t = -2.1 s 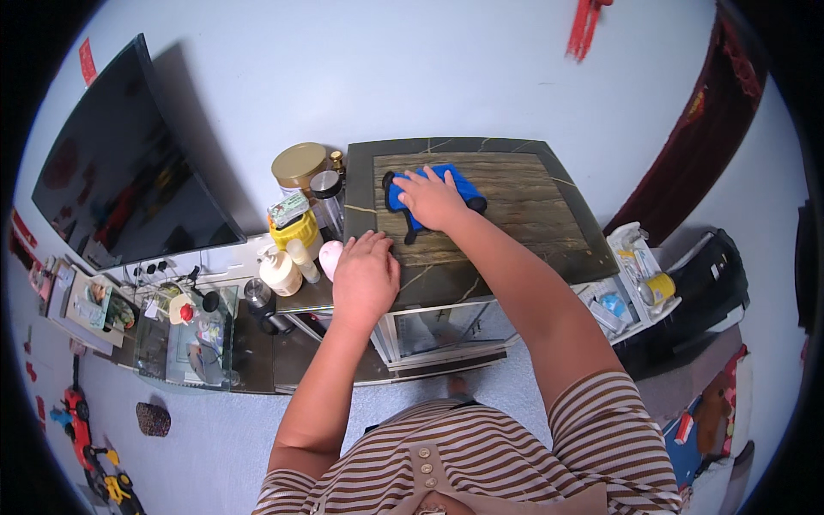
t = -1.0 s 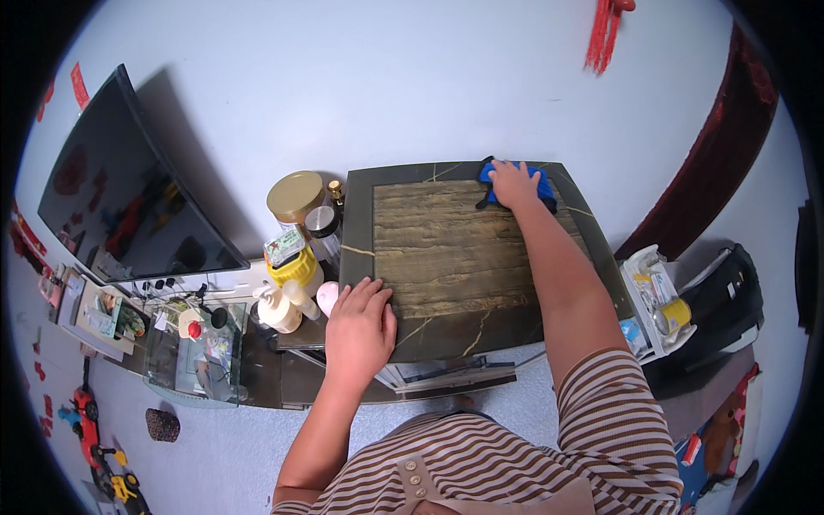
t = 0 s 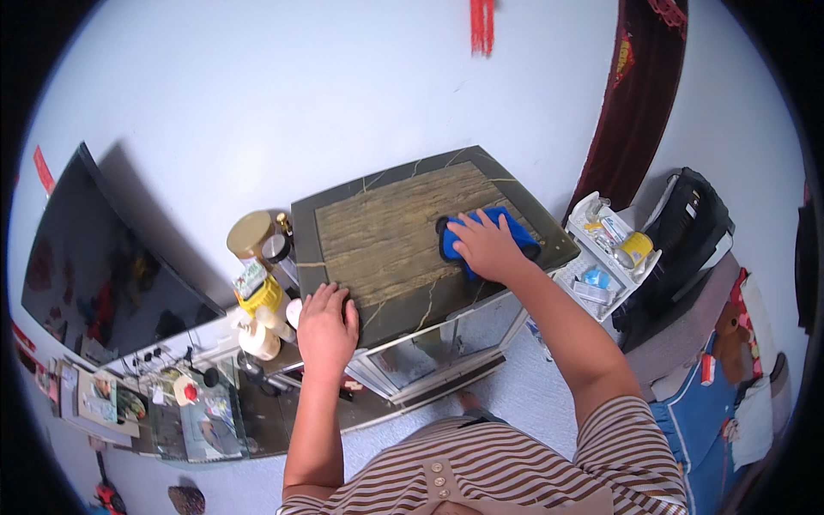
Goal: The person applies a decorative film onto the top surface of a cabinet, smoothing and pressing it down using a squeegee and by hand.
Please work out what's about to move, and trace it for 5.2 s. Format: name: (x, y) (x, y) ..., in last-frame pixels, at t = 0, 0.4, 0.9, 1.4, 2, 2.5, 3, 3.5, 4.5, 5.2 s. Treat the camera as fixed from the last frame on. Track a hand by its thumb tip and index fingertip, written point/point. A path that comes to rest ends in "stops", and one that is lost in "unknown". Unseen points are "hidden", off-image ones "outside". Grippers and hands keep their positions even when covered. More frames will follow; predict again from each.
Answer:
blue cloth with black trim: (488, 237) (492, 219) (482, 171) (487, 177) (541, 233) (521, 214) (482, 171) (417, 194) (530, 253) (490, 278)
left hand: (349, 302)/(342, 291) (369, 304)/(357, 281) (358, 313)/(355, 298) (355, 308)/(354, 295) (363, 300)/(357, 287) (366, 302)/(360, 289) (362, 309)/(358, 297) (361, 304)/(358, 293) (368, 295)/(360, 285) (356, 299)/(351, 288)
right hand: (456, 244)/(453, 223) (461, 217)/(461, 198) (456, 166)/(457, 154) (465, 172)/(467, 159) (511, 230)/(513, 208) (489, 210)/(492, 191) (453, 168)/(455, 155) (387, 202)/(384, 187) (508, 265)/(503, 246) (466, 300)/(461, 278)

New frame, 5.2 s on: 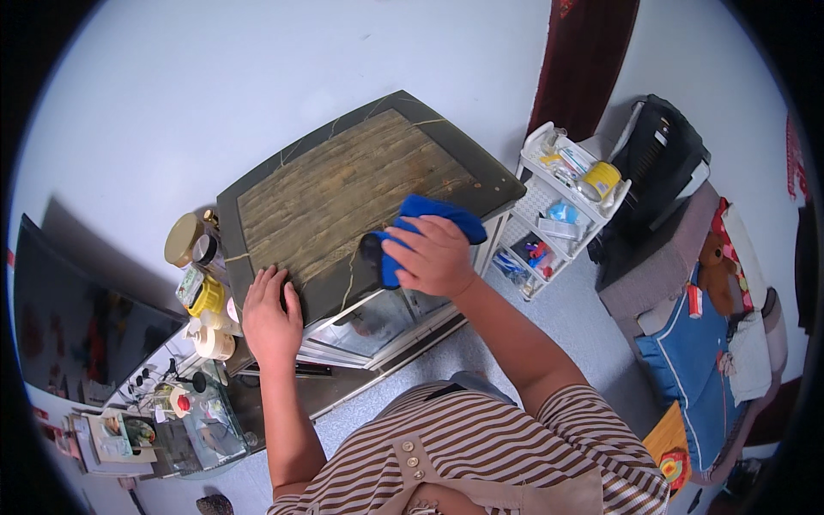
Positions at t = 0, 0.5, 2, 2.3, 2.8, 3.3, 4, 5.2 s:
blue cloth with black trim: (422, 237) (493, 190) (428, 137) (466, 164) (438, 135) (399, 105) (458, 141) (364, 277)
left hand: (285, 285)/(280, 273) (272, 293)/(272, 282) (274, 294)/(274, 281) (279, 290)/(277, 281) (277, 297)/(277, 286) (275, 304)/(275, 289) (281, 287)/(278, 279) (285, 283)/(283, 275)
right hand: (400, 265)/(389, 242) (465, 191)/(466, 166) (419, 131)/(435, 114) (462, 166)/(471, 139) (427, 131)/(440, 113) (390, 99)/(402, 92) (450, 133)/(462, 124) (344, 324)/(313, 293)

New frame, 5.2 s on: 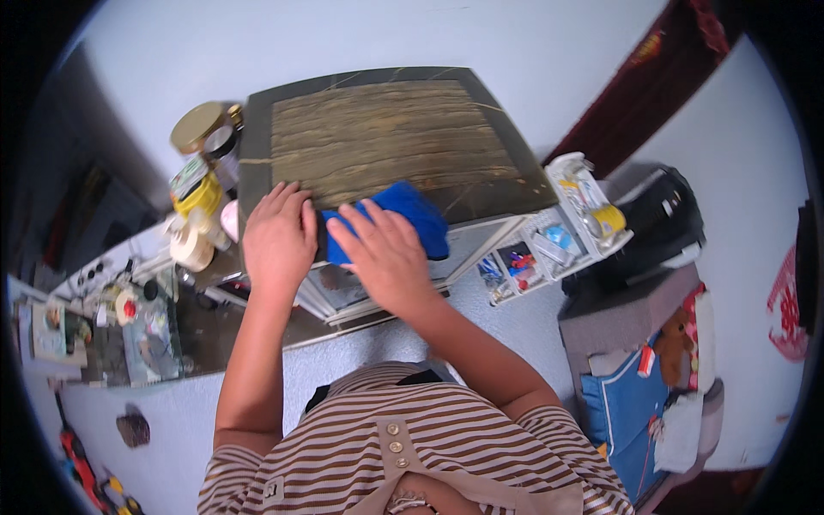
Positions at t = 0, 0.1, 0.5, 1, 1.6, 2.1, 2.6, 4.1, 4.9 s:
blue cloth with black trim: (390, 224) (396, 224) (475, 208) (504, 204) (425, 217) (314, 244) (312, 240) (522, 200) (369, 232)
left hand: (305, 202)/(303, 194) (308, 200)/(304, 194) (299, 205)/(301, 198) (518, 249)/(519, 200) (416, 255)/(414, 211) (304, 281)/(291, 230) (328, 272)/(283, 232) (516, 227)/(524, 191) (370, 263)/(354, 218)
right hand: (349, 265)/(335, 222) (367, 260)/(348, 222) (454, 241)/(436, 208) (503, 243)/(506, 177) (425, 242)/(406, 204) (311, 258)/(291, 226) (310, 269)/(288, 232) (522, 214)/(513, 187) (369, 251)/(345, 218)

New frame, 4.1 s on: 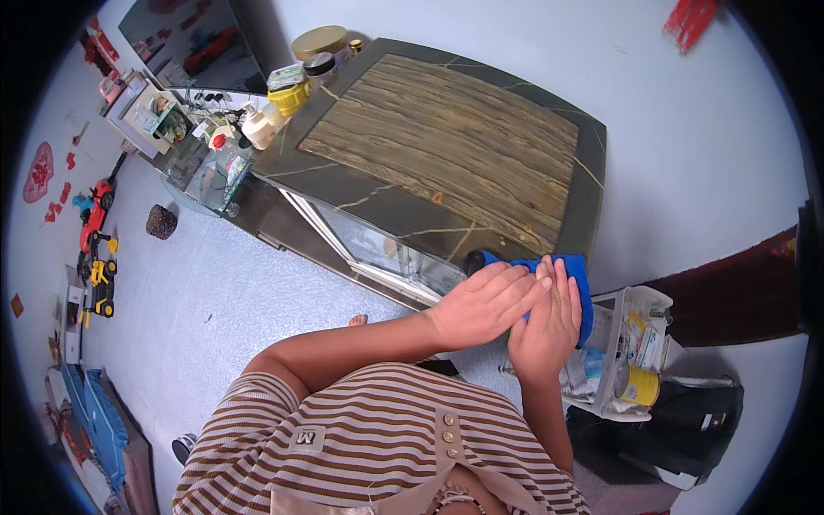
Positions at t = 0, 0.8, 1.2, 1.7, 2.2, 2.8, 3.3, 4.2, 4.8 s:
blue cloth with black trim: (541, 286) (365, 203) (317, 175) (330, 183) (429, 230) (549, 288) (511, 270) (330, 184) (319, 175)
left hand: (514, 308)/(545, 278) (354, 230)/(354, 182) (308, 205)/(296, 157) (318, 203)/(312, 164) (412, 251)/(425, 210) (525, 307)/(558, 273) (484, 292)/(511, 252) (320, 210)/(311, 161) (305, 201)/(298, 158)
right hand: (530, 300)/(542, 265) (357, 219)/(357, 178) (303, 191)/(303, 154) (316, 201)/(315, 163) (417, 247)/(424, 208) (536, 302)/(547, 268) (497, 280)/(509, 244) (318, 198)/(319, 161) (304, 197)/(304, 160)

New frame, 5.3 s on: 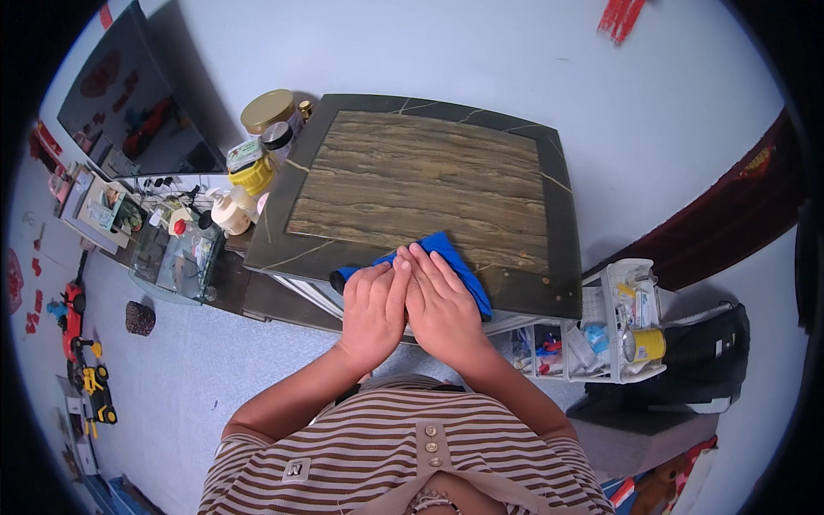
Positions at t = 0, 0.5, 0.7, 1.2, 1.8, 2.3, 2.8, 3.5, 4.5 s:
blue cloth with black trim: (418, 272) (512, 284) (531, 288) (522, 291) (374, 266) (300, 250) (326, 254) (472, 279) (498, 286)
left hand: (405, 297)/(405, 261) (495, 311)/(509, 273) (519, 314)/(534, 275) (503, 316)/(522, 274) (356, 290)/(359, 249) (281, 269)/(267, 233) (307, 275)/(298, 243) (456, 305)/(468, 267) (479, 314)/(495, 265)
right hand: (408, 299)/(405, 258) (503, 305)/(503, 272) (523, 311)/(526, 274) (508, 320)/(516, 276) (367, 291)/(361, 251) (283, 274)/(273, 236) (315, 287)/(305, 246) (466, 305)/(468, 271) (483, 317)/(488, 270)

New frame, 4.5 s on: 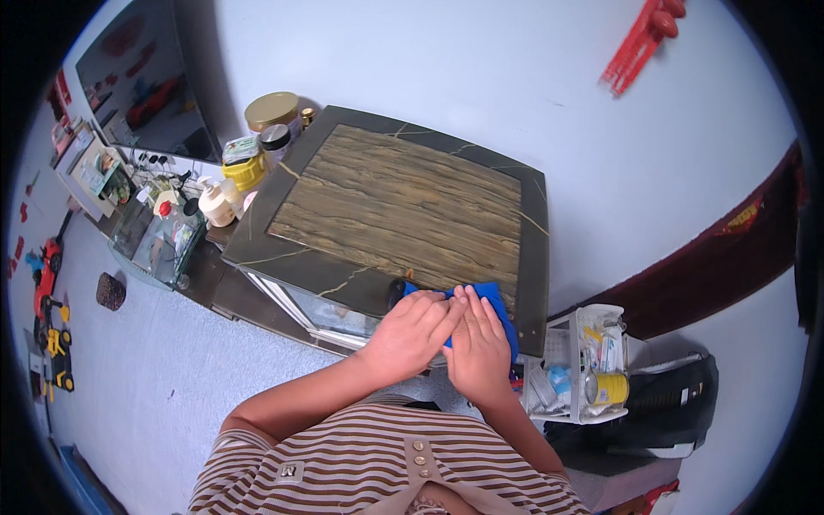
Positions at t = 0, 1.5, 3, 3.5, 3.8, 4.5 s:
blue cloth with black trim: (463, 315) (293, 257) (496, 324) (392, 280) (314, 248) (323, 269)
left hand: (442, 340)/(463, 294) (277, 270)/(274, 238) (475, 343)/(498, 307) (370, 304)/(374, 261) (308, 271)/(293, 230) (317, 280)/(311, 242)
right hand: (445, 344)/(455, 299) (280, 282)/(277, 243) (478, 349)/(492, 311) (373, 305)/(370, 261) (312, 267)/(301, 225) (321, 289)/(314, 250)

